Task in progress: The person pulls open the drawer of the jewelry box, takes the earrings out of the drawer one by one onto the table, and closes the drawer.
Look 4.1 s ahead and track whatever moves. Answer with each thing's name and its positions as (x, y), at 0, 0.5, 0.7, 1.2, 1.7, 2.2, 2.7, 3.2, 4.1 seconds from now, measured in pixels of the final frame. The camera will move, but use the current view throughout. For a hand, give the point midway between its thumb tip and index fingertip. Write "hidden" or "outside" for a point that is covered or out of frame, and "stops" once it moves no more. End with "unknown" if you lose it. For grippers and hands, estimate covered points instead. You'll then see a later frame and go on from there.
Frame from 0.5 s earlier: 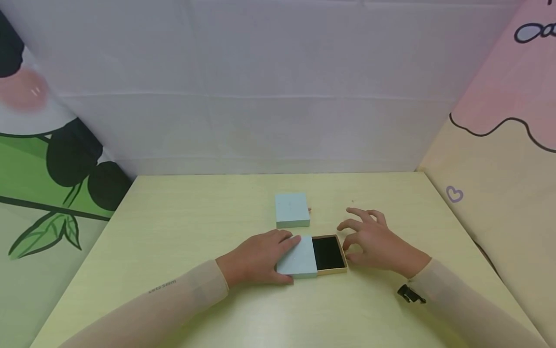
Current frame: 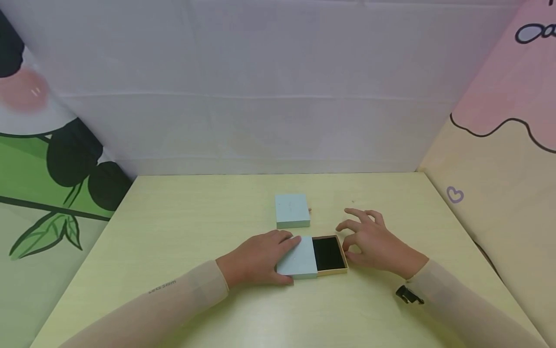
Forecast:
right hand: (339, 255) (339, 255) (339, 255) (336, 256) (334, 255) (330, 256) (324, 257) unknown

